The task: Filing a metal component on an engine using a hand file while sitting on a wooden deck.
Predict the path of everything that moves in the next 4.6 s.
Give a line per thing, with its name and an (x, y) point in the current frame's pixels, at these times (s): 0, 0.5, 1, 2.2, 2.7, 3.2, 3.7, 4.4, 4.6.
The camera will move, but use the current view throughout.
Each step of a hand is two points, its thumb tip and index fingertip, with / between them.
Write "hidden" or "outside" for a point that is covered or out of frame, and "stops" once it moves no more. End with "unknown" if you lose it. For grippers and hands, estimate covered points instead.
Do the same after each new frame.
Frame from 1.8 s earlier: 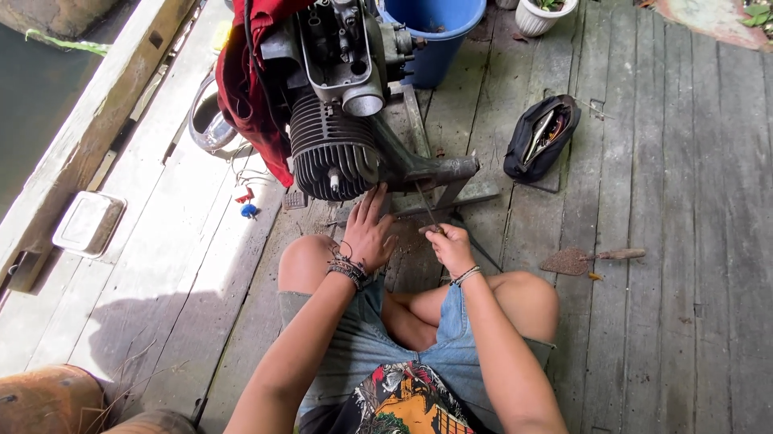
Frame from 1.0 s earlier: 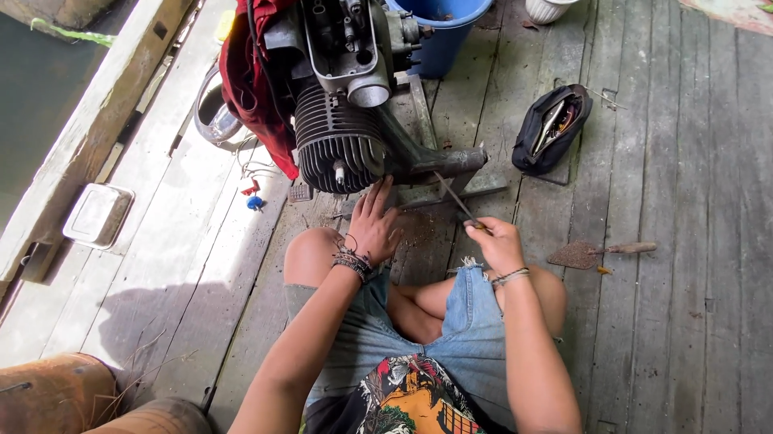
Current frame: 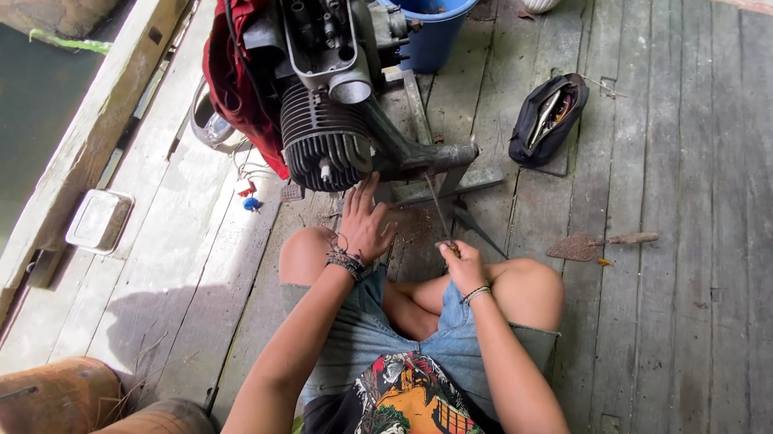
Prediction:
right hand: (442, 247)/(439, 245) (429, 250)/(424, 249) (440, 242)/(439, 230) (455, 252)/(453, 240) (453, 245)/(449, 232) (454, 232)/(450, 218) (459, 235)/(455, 224) (456, 237)/(455, 222) (450, 229)/(447, 216)

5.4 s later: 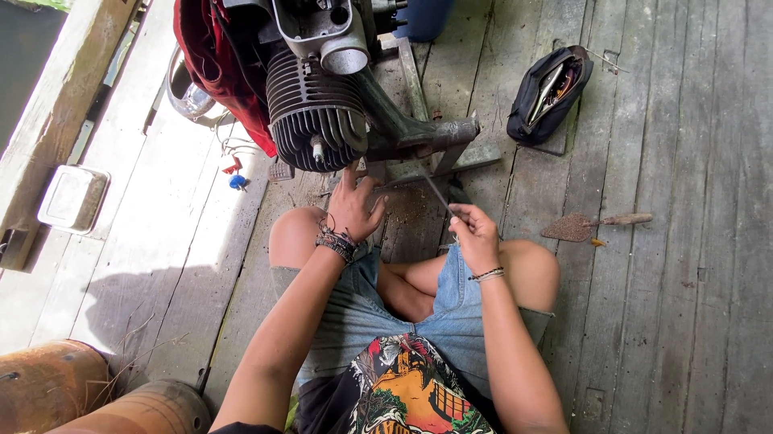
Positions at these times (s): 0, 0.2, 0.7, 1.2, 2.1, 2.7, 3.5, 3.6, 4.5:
slim metal hand file with amber handle: (446, 206) (444, 212) (440, 198) (421, 175) (426, 175) (430, 195) (438, 205) stops
right hand: (454, 220)/(451, 206) (454, 227)/(450, 213) (445, 210)/(441, 197) (419, 179)/(418, 169) (426, 181)/(428, 172) (436, 213)/(437, 199) (440, 224)/(445, 208) stops

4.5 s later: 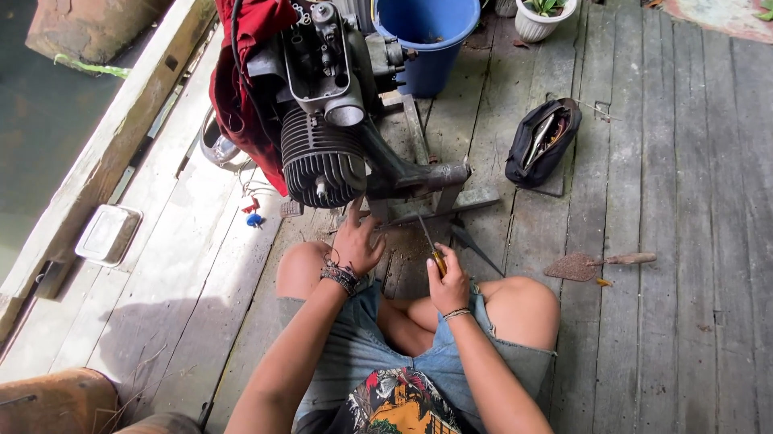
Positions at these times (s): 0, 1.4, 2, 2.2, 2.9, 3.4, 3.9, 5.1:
slim metal hand file with amber handle: (432, 246) (439, 233) (438, 237) (440, 233) (437, 234) (437, 227) (460, 235) (441, 236)
right hand: (431, 261)/(436, 245) (452, 244)/(446, 235) (450, 256)/(446, 243) (450, 252)/(446, 240) (446, 249)/(442, 239) (439, 234)/(435, 222) (483, 250)/(475, 239) (445, 246)/(444, 232)

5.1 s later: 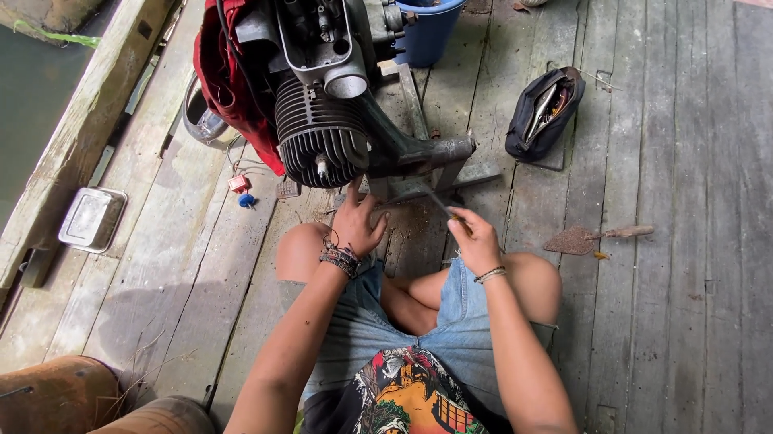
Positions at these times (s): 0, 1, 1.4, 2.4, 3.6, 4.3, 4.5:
slim metal hand file with amber handle: (448, 213) (455, 212) (452, 219) (442, 217) (445, 215) (441, 208) (433, 201)
right hand: (452, 223)/(450, 209) (461, 230)/(457, 218) (466, 238)/(462, 224) (447, 225)/(443, 213) (454, 231)/(451, 218) (446, 221)/(446, 210) (439, 211)/(437, 199)

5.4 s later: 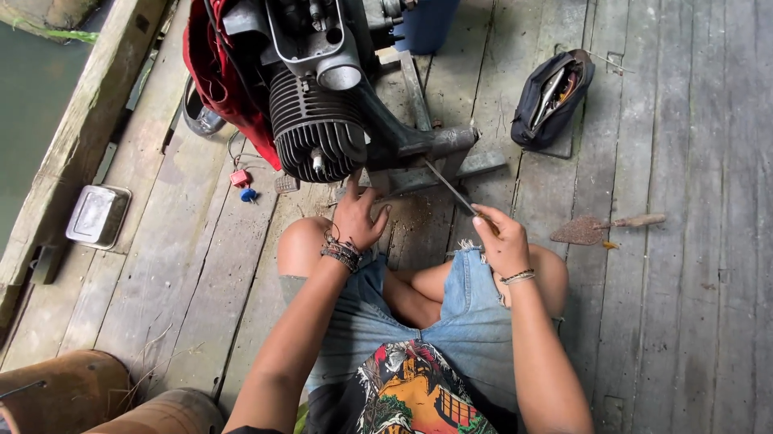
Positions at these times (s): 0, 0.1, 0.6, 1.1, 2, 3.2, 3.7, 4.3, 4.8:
slim metal hand file with amber handle: (463, 200) (461, 213) (458, 207) (456, 200) (456, 202) (446, 218) (430, 193) (424, 196) (427, 201)
right hand: (479, 222)/(474, 210) (470, 227)/(465, 216) (469, 221)/(463, 210) (467, 216)/(461, 204) (469, 217)/(464, 206) (457, 235)/(452, 224) (430, 200)/(428, 191) (425, 205)/(421, 208) (428, 217)/(430, 214)

